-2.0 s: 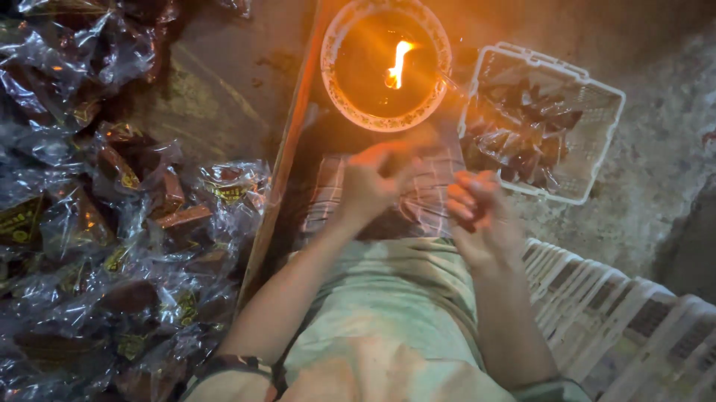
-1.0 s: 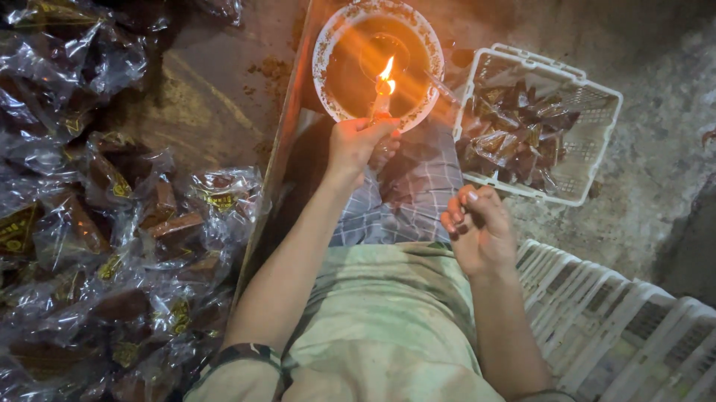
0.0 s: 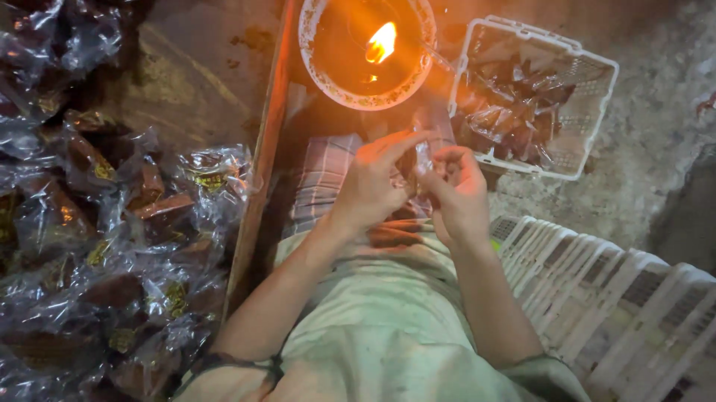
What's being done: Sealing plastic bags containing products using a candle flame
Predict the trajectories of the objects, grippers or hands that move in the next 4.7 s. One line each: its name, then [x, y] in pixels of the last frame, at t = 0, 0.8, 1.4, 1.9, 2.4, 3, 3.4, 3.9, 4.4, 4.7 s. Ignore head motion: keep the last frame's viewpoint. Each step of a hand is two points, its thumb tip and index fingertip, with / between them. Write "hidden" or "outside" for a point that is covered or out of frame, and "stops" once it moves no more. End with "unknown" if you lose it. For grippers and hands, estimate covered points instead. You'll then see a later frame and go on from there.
brown triangular snack in clear bag: [213, 174] [204, 163] [219, 137] [193, 113] [396, 198] [408, 194] [417, 189] [420, 179] [415, 176] [416, 166]
left hand: [422, 180]/[433, 136] [213, 185]/[190, 155] [235, 122]/[231, 112] [174, 114]/[178, 108] [408, 221]/[406, 196] [409, 219]/[403, 148] [400, 189]/[401, 186] [397, 176]/[388, 176] [397, 173]/[387, 176] [384, 159]/[379, 167]
right hand: [418, 169]/[437, 161] [484, 150]/[493, 145] [436, 162]/[444, 153] [411, 181]/[416, 171] [406, 182]/[408, 190] [449, 187]/[449, 190] [427, 197]/[457, 150] [485, 153]/[497, 148] [427, 182]/[440, 177] [473, 149]/[488, 153]

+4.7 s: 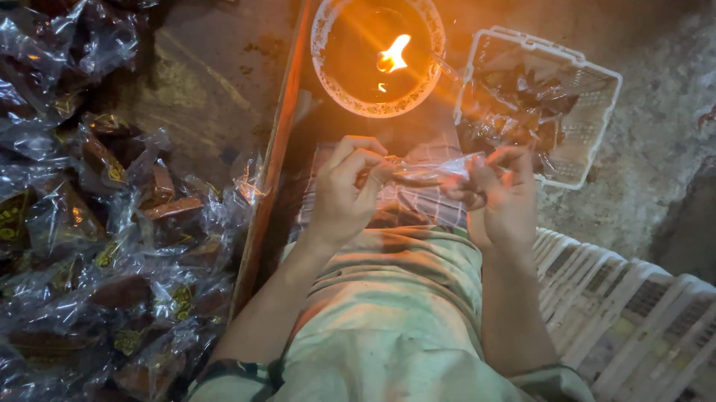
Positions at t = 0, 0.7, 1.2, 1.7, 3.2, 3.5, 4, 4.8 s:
brown triangular snack in clear bag: [425, 173] [418, 164] [389, 114] [386, 98] [506, 165] [506, 188] [439, 180] [435, 200]
left hand: [394, 166]/[389, 174] [406, 178]/[408, 138] [412, 131]/[409, 142] [400, 97]/[396, 114] [397, 199]/[397, 149] [198, 177]/[171, 143] [436, 224]/[429, 208] [423, 211]/[428, 171]
right hand: [482, 158]/[497, 162] [453, 161]/[464, 168] [530, 160]/[541, 157] [500, 182]/[508, 174] [484, 162]/[502, 165] [531, 170]/[509, 170] [438, 177]/[447, 177] [435, 175]/[435, 184]

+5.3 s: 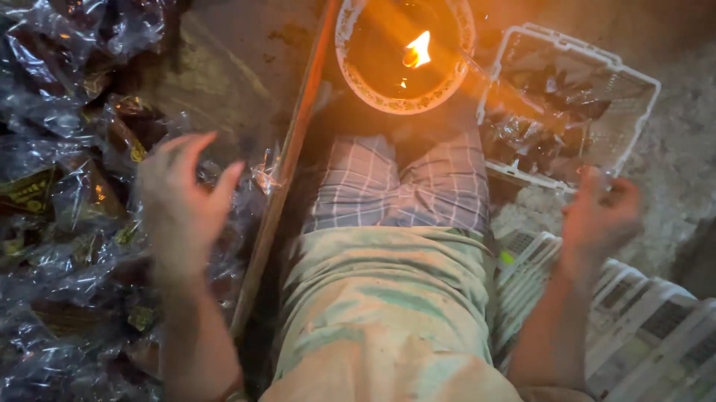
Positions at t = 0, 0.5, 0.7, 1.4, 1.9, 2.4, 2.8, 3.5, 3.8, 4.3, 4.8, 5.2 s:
brown triangular snack in clear bag: [191, 191] [186, 189] [146, 171] [457, 181] [453, 203] [446, 196] [450, 184] [440, 174] [431, 170] [405, 88] [419, 96] [452, 145]
left hand: [239, 170]/[212, 136] [206, 203]/[187, 180] [115, 158]/[91, 161] [452, 198]/[456, 156] [435, 194]/[434, 178] [420, 194]/[422, 191] [428, 185]/[434, 178] [420, 160]/[418, 166] [405, 140]/[401, 134] [416, 104]/[412, 116] [435, 82]/[423, 101] [455, 153]/[441, 167]
right hand: [594, 173]/[607, 181] [523, 169]/[529, 167] [512, 172]/[520, 167] [465, 183]/[469, 189] [460, 216]/[508, 138] [488, 185]/[502, 191] [463, 191]/[466, 172] [459, 179]/[472, 164] [467, 171]/[476, 185] [528, 164]/[540, 157] [504, 184]/[508, 177] [474, 163]/[475, 156]

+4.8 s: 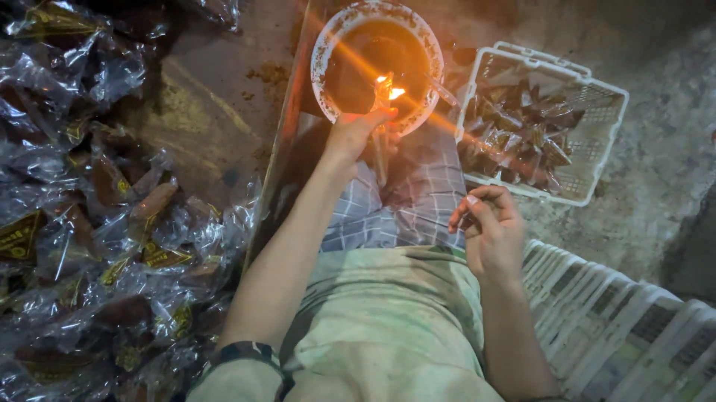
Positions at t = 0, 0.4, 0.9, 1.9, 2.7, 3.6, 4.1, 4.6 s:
brown triangular snack in clear bag: [381, 125] [415, 167] [430, 206] hidden hidden hidden hidden hidden
heap of bagged brown snacks: [106, 257] [106, 257] [106, 257] hidden [119, 199] [163, 240] [119, 212] [126, 186]
left hand: [397, 110]/[389, 128] [421, 174]/[410, 188] [433, 225]/[451, 173] unknown
right hand: [472, 199]/[475, 192] [441, 182]/[442, 175] [421, 201]/[427, 186] [478, 200]/[477, 198] [484, 202]/[483, 197] [475, 182]/[473, 178] [478, 196]/[477, 193] [472, 198]/[470, 195]

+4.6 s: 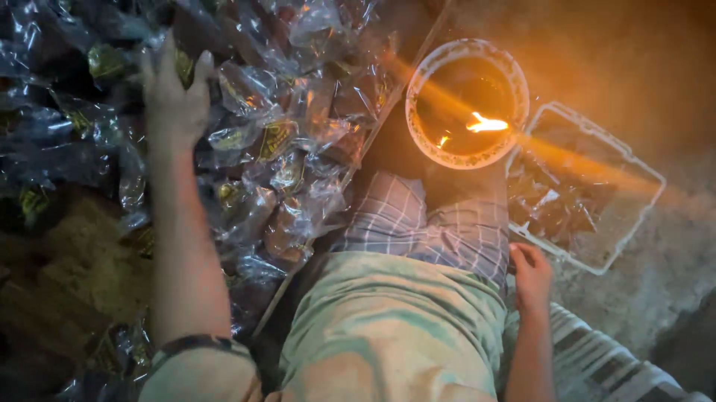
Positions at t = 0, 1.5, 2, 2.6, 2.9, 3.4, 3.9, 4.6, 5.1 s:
brown triangular snack in clear bag: hidden [506, 251] [520, 237] [495, 225] [497, 234] [474, 153] [475, 197] [500, 248] hidden
brown triangular snack in clear bag: hidden [382, 137] [382, 137] [382, 137] [382, 137] [382, 137] [382, 137] [382, 137] [351, 127]
heap of bagged brown snacks: [213, 140] [297, 130] stops
left hand: [208, 59]/[171, 36] [498, 238]/[519, 218] [500, 223]/[519, 225] [492, 192]/[483, 198] [503, 224]/[513, 214] [487, 155]/[475, 170] [498, 186]/[483, 188] [496, 257]/[520, 238] [351, 120]/[341, 114]
right hand: [516, 250]/[514, 246] [535, 258]/[556, 240] [566, 242]/[545, 252] [526, 232]/[530, 248] [520, 233]/[524, 248] [571, 255]/[573, 273] [523, 235]/[528, 235] [492, 245]/[497, 241] [581, 248]/[596, 250]

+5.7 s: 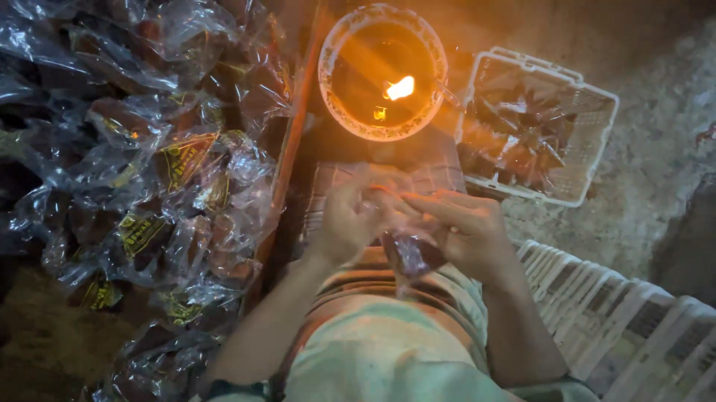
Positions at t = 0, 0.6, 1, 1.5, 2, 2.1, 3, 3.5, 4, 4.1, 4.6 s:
brown triangular snack in clear bag: [407, 243] [418, 214] [425, 219] [431, 200] [408, 155] [398, 131] [423, 174] [433, 185] [458, 214] [501, 182] hidden
left hand: [388, 193]/[408, 184] [416, 191]/[413, 193] [386, 205]/[396, 200] [395, 194]/[405, 185] [405, 177]/[405, 168] [396, 151]/[398, 150] [428, 175]/[423, 172] [433, 214]/[439, 165] [433, 228]/[453, 177] [381, 159]/[365, 119] [291, 101]/[267, 97]
right hand: [409, 231]/[425, 227] [425, 219]/[433, 201] [466, 222]/[453, 227] [478, 201]/[485, 204] [549, 194]/[566, 185] [540, 196]/[561, 181] [440, 186]/[450, 169] [432, 186]/[443, 187] [445, 204]/[458, 215] [482, 186]/[507, 186] [465, 189]/[473, 181]

